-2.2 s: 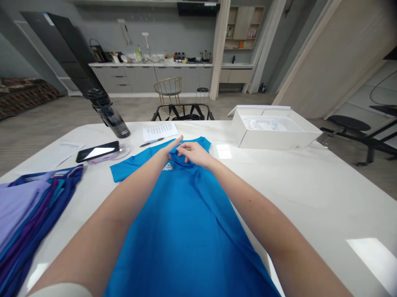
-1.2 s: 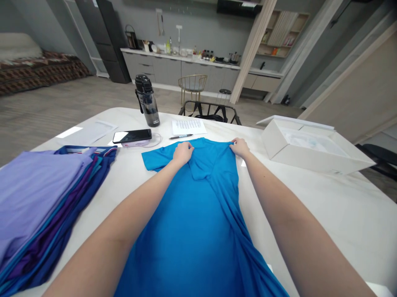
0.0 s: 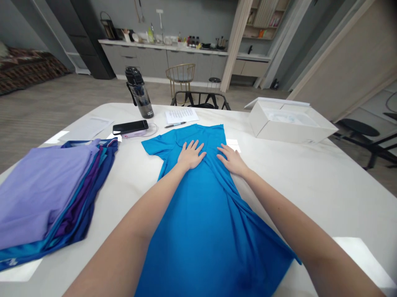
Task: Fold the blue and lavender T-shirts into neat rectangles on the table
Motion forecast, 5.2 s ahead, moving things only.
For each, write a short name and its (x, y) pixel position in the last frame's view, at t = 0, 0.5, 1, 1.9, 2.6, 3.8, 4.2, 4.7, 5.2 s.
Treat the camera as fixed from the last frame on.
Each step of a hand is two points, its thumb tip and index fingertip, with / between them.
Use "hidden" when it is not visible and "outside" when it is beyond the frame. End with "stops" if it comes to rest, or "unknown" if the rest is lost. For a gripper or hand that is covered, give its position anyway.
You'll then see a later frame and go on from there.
blue T-shirt: (196, 186) (199, 186) (198, 187) (198, 192) (201, 205) (196, 214) (197, 225) (199, 220) (200, 228)
left hand: (206, 153)/(204, 144) (206, 153)/(204, 144) (206, 162)/(209, 157) (217, 203)/(219, 196) (240, 215)/(245, 209) outside outside outside outside
right hand: (217, 155)/(216, 148) (222, 185)/(221, 172) (221, 193)/(220, 178) (246, 218)/(245, 205) (287, 277)/(284, 270) outside/(260, 294) outside outside/(257, 296) outside/(253, 292)

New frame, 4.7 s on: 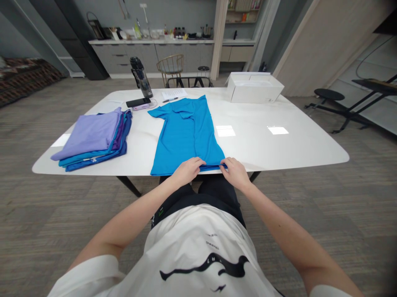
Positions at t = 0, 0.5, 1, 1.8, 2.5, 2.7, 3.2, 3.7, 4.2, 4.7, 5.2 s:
left hand: (198, 167)/(207, 166) (202, 163)/(208, 163) (199, 169)/(206, 170) (202, 161)/(204, 161) (166, 123)/(167, 121) (158, 113)/(157, 112) (152, 112)/(150, 112) (145, 102)/(145, 102) (159, 87)/(159, 87) (196, 115)/(192, 113) (194, 103)/(194, 105)
right hand: (221, 165)/(221, 165) (215, 166)/(218, 163) (226, 169)/(221, 168) (218, 158)/(220, 159) (196, 126)/(197, 128) (185, 114)/(185, 116) (170, 104)/(168, 102) (168, 103)/(169, 104) (173, 96)/(173, 97) (192, 101)/(196, 105) (194, 97)/(195, 98)

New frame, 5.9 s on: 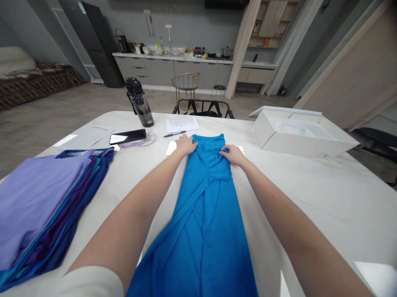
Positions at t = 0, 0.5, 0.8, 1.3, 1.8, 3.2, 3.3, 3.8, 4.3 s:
blue T-shirt: (206, 191) (208, 189) (208, 186) (208, 192) (209, 205) (206, 239) (208, 246) (210, 250) (212, 238)
left hand: (198, 142)/(194, 140) (198, 130)/(197, 132) (199, 136)/(201, 132) (199, 168)/(201, 161) (192, 193)/(195, 184) outside/(160, 281) outside outside outside
right hand: (221, 151)/(221, 151) (219, 143)/(219, 143) (220, 146)/(223, 142) (209, 162)/(209, 154) (210, 173)/(209, 166) (179, 249)/(175, 238) (183, 254)/(178, 243) (206, 287)/(198, 272) (223, 293)/(212, 280)

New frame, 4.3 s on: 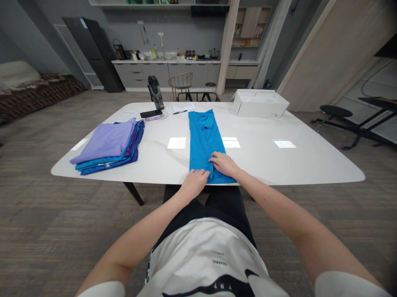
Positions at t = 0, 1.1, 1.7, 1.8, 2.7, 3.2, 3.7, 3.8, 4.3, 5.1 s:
blue T-shirt: (206, 140) (206, 140) (206, 136) (206, 133) (205, 132) (206, 126) (205, 121) (204, 122) (204, 128) (204, 128)
left hand: (207, 178)/(209, 176) (190, 173)/(196, 176) (194, 152)/(195, 154) (193, 142)/(195, 145) (197, 127)/(196, 128) (194, 111)/(194, 113) (192, 101)/(193, 101) (192, 101)/(192, 101) (191, 108)/(191, 105) (200, 114)/(198, 113)
right hand: (213, 162)/(208, 162) (233, 164)/(228, 167) (230, 156)/(228, 158) (228, 147)/(226, 149) (218, 126)/(221, 132) (218, 110)/(220, 116) (217, 103)/(217, 106) (216, 102)/(216, 105) (212, 109)/(213, 108) (205, 113)/(208, 112)

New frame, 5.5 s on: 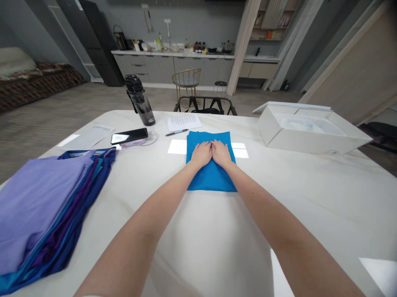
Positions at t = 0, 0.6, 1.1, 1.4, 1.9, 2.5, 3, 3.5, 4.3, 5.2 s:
blue T-shirt: (211, 161) (212, 168) (213, 176) (214, 183) (215, 201) (215, 197) (217, 252) (221, 296) (217, 256) (311, 226)
left hand: (211, 149)/(213, 145) (208, 165)/(211, 160) (214, 177)/(210, 164) (212, 188)/(208, 171) (192, 201)/(197, 189) (184, 192)/(188, 187) (176, 234)/(186, 225) (170, 272)/(182, 256) (208, 214)/(206, 194) (245, 237)/(250, 219)
right hand: (214, 145)/(211, 141) (215, 163)/(213, 155) (215, 176)/(218, 164) (216, 186)/(221, 171) (232, 199)/(230, 188) (239, 191)/(240, 194) (247, 226)/(249, 231) (250, 265)/(252, 269) (223, 197)/(228, 194) (332, 211)/(329, 202)

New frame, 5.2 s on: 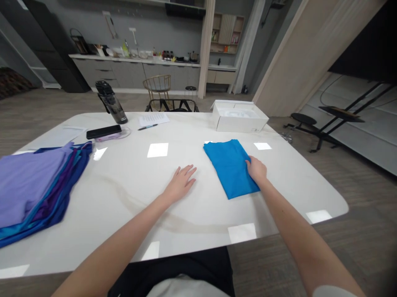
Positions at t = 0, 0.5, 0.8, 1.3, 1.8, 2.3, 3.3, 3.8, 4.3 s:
blue T-shirt: (231, 167) (274, 165) (275, 164) (261, 165) stops
lavender T-shirt: (26, 180) (26, 180) (26, 180) (26, 180) (12, 191) (90, 170) (172, 182) (186, 176) (183, 181)
left hand: (194, 180)/(198, 170) (174, 185)/(181, 181) (171, 187)/(177, 184) (103, 170)/(103, 162) (23, 175)/(30, 175) (137, 165)/(142, 165) (168, 156)/(160, 149) (192, 147)/(189, 141) (200, 153)/(198, 149)
right hand: (248, 161)/(249, 157) (289, 162)/(291, 159) (277, 157)/(278, 155) (177, 187)/(175, 188) (140, 193)/(139, 196) (163, 179)/(163, 180) (187, 198)/(186, 190) (183, 216)/(183, 213) (160, 261)/(166, 247)

